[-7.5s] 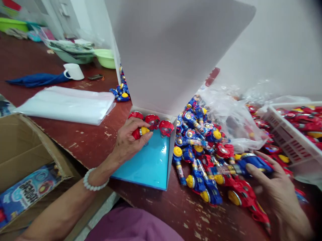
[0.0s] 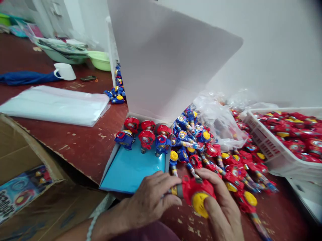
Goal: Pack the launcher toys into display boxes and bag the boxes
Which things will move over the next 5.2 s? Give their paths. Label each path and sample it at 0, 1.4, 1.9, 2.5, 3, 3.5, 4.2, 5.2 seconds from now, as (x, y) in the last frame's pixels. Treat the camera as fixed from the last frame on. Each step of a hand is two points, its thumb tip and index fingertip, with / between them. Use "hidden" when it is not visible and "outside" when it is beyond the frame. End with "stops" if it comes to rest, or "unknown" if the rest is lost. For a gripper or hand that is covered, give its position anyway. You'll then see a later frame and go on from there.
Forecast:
red launcher toy: (195, 192) (151, 152) (137, 158) (148, 150) stops
blue launcher toy: hidden hidden hidden (205, 185) (199, 177) (207, 193) (172, 165) (176, 154)
left hand: (181, 197)/(181, 181) (142, 138)/(144, 131) (137, 132)/(144, 131) (153, 188)/(171, 185) (184, 189)/(189, 163) (190, 197)/(195, 186) (146, 161)/(153, 150) (151, 151)/(157, 141)
right hand: (195, 196)/(193, 169) (146, 162)/(148, 138) (134, 166)/(132, 146) (183, 159)/(177, 148) (212, 174)/(206, 165) (195, 206)/(204, 168) (163, 173)/(165, 152) (169, 165)/(173, 148)

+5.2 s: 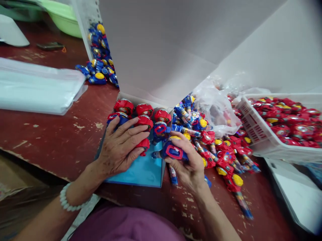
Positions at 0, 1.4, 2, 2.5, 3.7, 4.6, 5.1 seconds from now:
blue launcher toy: (174, 151) (162, 158) stops
blue launcher toy: hidden hidden (206, 185) outside (104, 142) (108, 152) (113, 149)
left hand: (142, 147)/(150, 135) (140, 147)/(149, 133) (179, 227)/(199, 213) unknown
right hand: (165, 164)/(171, 145) (171, 163)/(175, 143) (204, 170)/(211, 155) (142, 226)/(134, 188) (181, 184)/(177, 172) (173, 158)/(175, 142) (176, 158)/(178, 145)

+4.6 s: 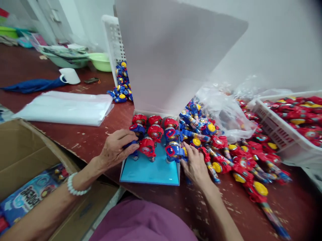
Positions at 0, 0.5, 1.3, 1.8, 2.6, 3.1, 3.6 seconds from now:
red launcher toy: (147, 147) (147, 147) (147, 144) (149, 157) (154, 149) stops
blue launcher toy: (186, 158) (188, 163) hidden hidden (191, 164) (180, 180) (150, 181)
left hand: (137, 143)/(138, 140) (144, 147)/(144, 143) (134, 142)/(139, 138) (134, 140)/(138, 142) (154, 157)/(160, 142) (159, 195)/(165, 184) (136, 184)/(145, 182)
right hand: (183, 159)/(184, 144) (186, 159)/(187, 147) (148, 149)/(146, 139) (148, 159)/(144, 145) (184, 162)/(183, 150) (177, 181)/(193, 159) (151, 207)/(153, 153)

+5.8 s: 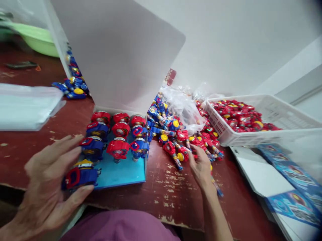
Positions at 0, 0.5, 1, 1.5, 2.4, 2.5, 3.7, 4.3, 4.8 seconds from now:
blue launcher toy: hidden hidden (158, 133) (175, 151) (156, 158) (146, 164) (139, 169) stops
red launcher toy: (170, 149) (170, 149) (170, 149) (170, 149) (170, 149) (170, 149) (169, 151) (175, 177) (141, 167)
left hand: (88, 180)/(83, 147) (87, 171)/(92, 142) (86, 165)/(102, 152) (120, 201)/(124, 173) (99, 167)/(106, 146) (103, 164)/(110, 144) (91, 161)/(106, 142) (129, 225)/(137, 179) (116, 136)/(122, 125)
right hand: (190, 150)/(190, 144) (154, 130)/(152, 128) (160, 138)/(153, 129) (164, 155)/(177, 135) (148, 168)/(159, 144) (139, 173)/(147, 149) (168, 154)/(172, 143) (168, 178)/(182, 150) (138, 176)/(142, 144)

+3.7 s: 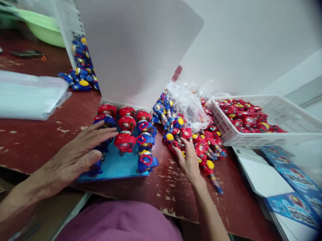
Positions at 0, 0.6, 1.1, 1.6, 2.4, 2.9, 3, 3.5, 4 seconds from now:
blue display box with lid: (122, 157) (122, 157) (122, 157) (122, 157) (122, 157) (116, 141) (120, 143) (119, 142) (122, 146)
red launcher toy: (175, 147) (186, 172) (153, 160) (123, 167) (120, 167) stops
left hand: (101, 152)/(115, 134) (140, 214)/(147, 172) (126, 129)/(131, 119) (131, 122)/(130, 121) (126, 114)/(124, 112) (125, 110)/(131, 109) (110, 93)/(119, 97) (89, 122)/(111, 112) (86, 138)/(93, 135)
right hand: (173, 150)/(177, 139) (178, 172)/(193, 146) (149, 169)/(156, 137) (123, 175)/(119, 150) (165, 123)/(168, 110) (192, 49)/(173, 52) (203, 57)/(167, 68) (160, 132)/(159, 109) (153, 139)/(152, 126)

